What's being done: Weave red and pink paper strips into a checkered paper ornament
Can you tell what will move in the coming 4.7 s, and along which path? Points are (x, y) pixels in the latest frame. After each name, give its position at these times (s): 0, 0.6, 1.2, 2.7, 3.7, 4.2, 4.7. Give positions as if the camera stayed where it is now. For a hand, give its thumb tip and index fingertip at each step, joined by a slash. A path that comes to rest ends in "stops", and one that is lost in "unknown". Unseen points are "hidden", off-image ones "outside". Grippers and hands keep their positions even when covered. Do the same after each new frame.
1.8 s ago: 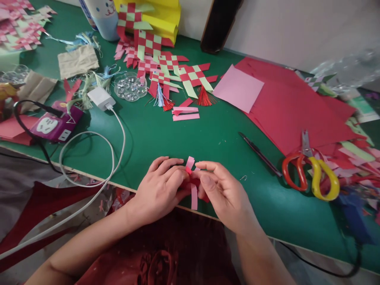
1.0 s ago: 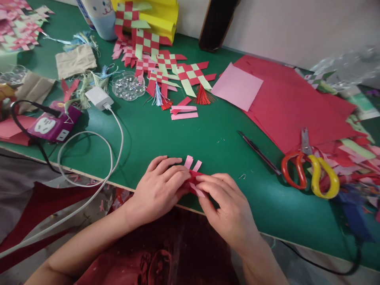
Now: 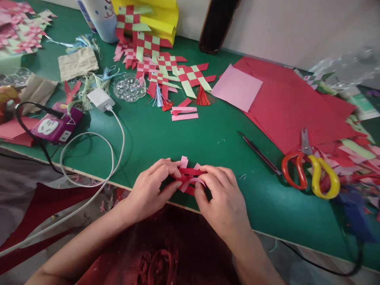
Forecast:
left hand: (179, 180)/(180, 179) (183, 190)/(188, 184) (186, 186)/(189, 178) (197, 211)/(199, 178) (196, 211)/(200, 178) (193, 214)/(199, 179) (186, 217)/(197, 182)
right hand: (199, 180)/(197, 184) (206, 177)/(205, 168) (210, 183)/(206, 178) (196, 164)/(197, 155) (198, 162)/(196, 155) (193, 160)/(195, 147) (194, 160)/(196, 149)

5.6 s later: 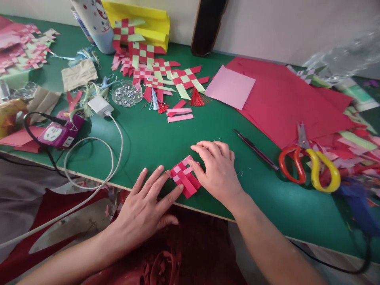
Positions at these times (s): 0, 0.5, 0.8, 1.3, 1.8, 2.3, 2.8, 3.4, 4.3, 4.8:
red and pink woven paper strips: (186, 176) (186, 176) (188, 177) (188, 176) (188, 176) (189, 177) (188, 177) (186, 180) (190, 182) (191, 182)
left hand: (178, 216)/(183, 187) (180, 204)/(179, 174) (188, 193)/(186, 165) (187, 194)/(185, 165) (184, 177)/(182, 160) (187, 166)/(187, 161) (186, 164)/(185, 167) (178, 203)/(186, 191) (186, 208)/(191, 178) (182, 221)/(193, 190)
right hand: (191, 160)/(192, 148) (192, 158)/(190, 147) (193, 158)/(190, 147) (193, 156)/(190, 145) (192, 160)/(191, 160) (195, 162)/(192, 164) (194, 162)/(192, 164) (191, 163)/(189, 162) (194, 161)/(189, 161) (200, 162)/(196, 160)

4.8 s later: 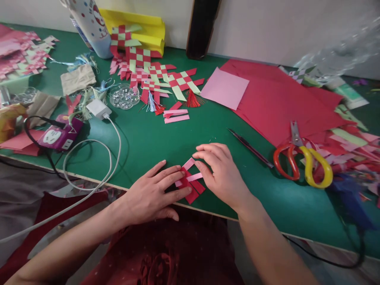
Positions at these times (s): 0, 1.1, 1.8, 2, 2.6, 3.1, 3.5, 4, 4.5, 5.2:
left hand: (180, 219)/(190, 189) (176, 218)/(187, 186) (179, 222)/(187, 187) (183, 221)/(192, 186) (191, 224)/(197, 180) (194, 219)/(196, 179) (194, 218)/(196, 178) (194, 216)/(196, 178) (194, 215)/(196, 178) (186, 214)/(194, 180)
right hand: (196, 161)/(193, 159) (201, 168)/(199, 159) (205, 169)/(202, 168) (206, 183)/(203, 179) (210, 188)/(205, 188) (194, 169)/(192, 167) (197, 169)/(192, 168) (197, 171)/(200, 177) (195, 164)/(197, 172) (190, 162)/(192, 165)

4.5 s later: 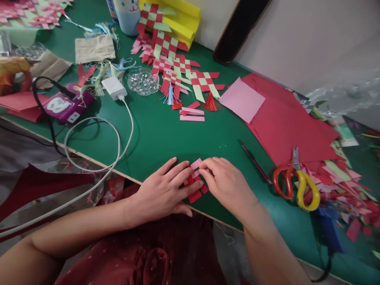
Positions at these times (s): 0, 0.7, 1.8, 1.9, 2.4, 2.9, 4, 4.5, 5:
red and pink woven paper strips: (194, 180) (194, 179) (195, 181) (195, 181) (196, 180) (196, 181) (202, 182) (204, 185) (193, 206)
left hand: (194, 216)/(202, 181) (184, 213)/(200, 182) (188, 211)/(196, 176) (187, 211)/(194, 177) (178, 205)/(185, 175) (186, 196)/(190, 173) (194, 186)/(204, 180) (192, 186)/(202, 182) (181, 207)/(193, 200)
right hand: (203, 167)/(203, 175) (200, 164)/(200, 167) (198, 162)/(197, 162) (197, 162)/(198, 162) (200, 162)/(198, 161) (206, 185)/(205, 181) (204, 193)/(201, 185) (218, 189)/(212, 179) (206, 217)/(197, 207)

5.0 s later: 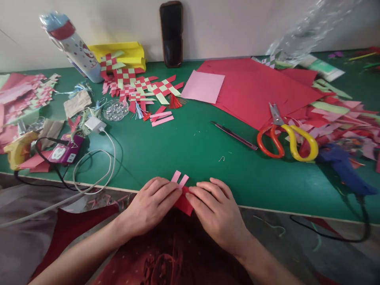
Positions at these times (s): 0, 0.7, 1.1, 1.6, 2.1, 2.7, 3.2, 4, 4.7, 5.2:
red and pink woven paper strips: (182, 195) (173, 168) (173, 165) (173, 166) (171, 170) (172, 170) (169, 162) (167, 157) stops
left hand: (172, 199)/(181, 190) (173, 171)/(174, 171) (175, 171)/(177, 166) (174, 171)/(175, 163) (172, 173)/(176, 166) (174, 175)/(178, 167) (173, 164)/(173, 159) (169, 156)/(171, 153) (166, 148)/(169, 157) (166, 147)/(171, 153)
right hand: (195, 201)/(185, 195) (194, 167)/(192, 147) (179, 165)/(180, 166) (179, 162)/(179, 167) (178, 162)/(183, 170) (179, 163)/(184, 171) (176, 166)/(179, 172) (173, 164)/(179, 171) (172, 165)/(176, 168) (172, 166)/(176, 159)

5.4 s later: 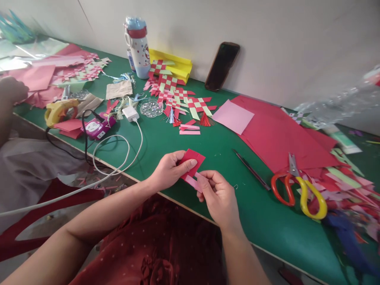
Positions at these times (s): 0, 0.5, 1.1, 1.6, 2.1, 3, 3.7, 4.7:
red and pink woven paper strips: (191, 167) (191, 166) (191, 165) (191, 165) (189, 165) (193, 172) (193, 184) (194, 181)
left hand: (198, 160)/(192, 168) (195, 154)/(191, 169) (195, 182)/(191, 158) (193, 183)/(192, 158) (193, 176)/(189, 155) (197, 176)/(188, 152) (194, 188)/(196, 159) (197, 192)/(197, 161)
right hand: (198, 175)/(197, 180) (198, 174)/(197, 179) (200, 174)/(199, 179) (198, 174)/(198, 180) (197, 174)/(196, 179) (199, 174)/(197, 169) (197, 172)/(197, 178) (199, 171)/(199, 175)

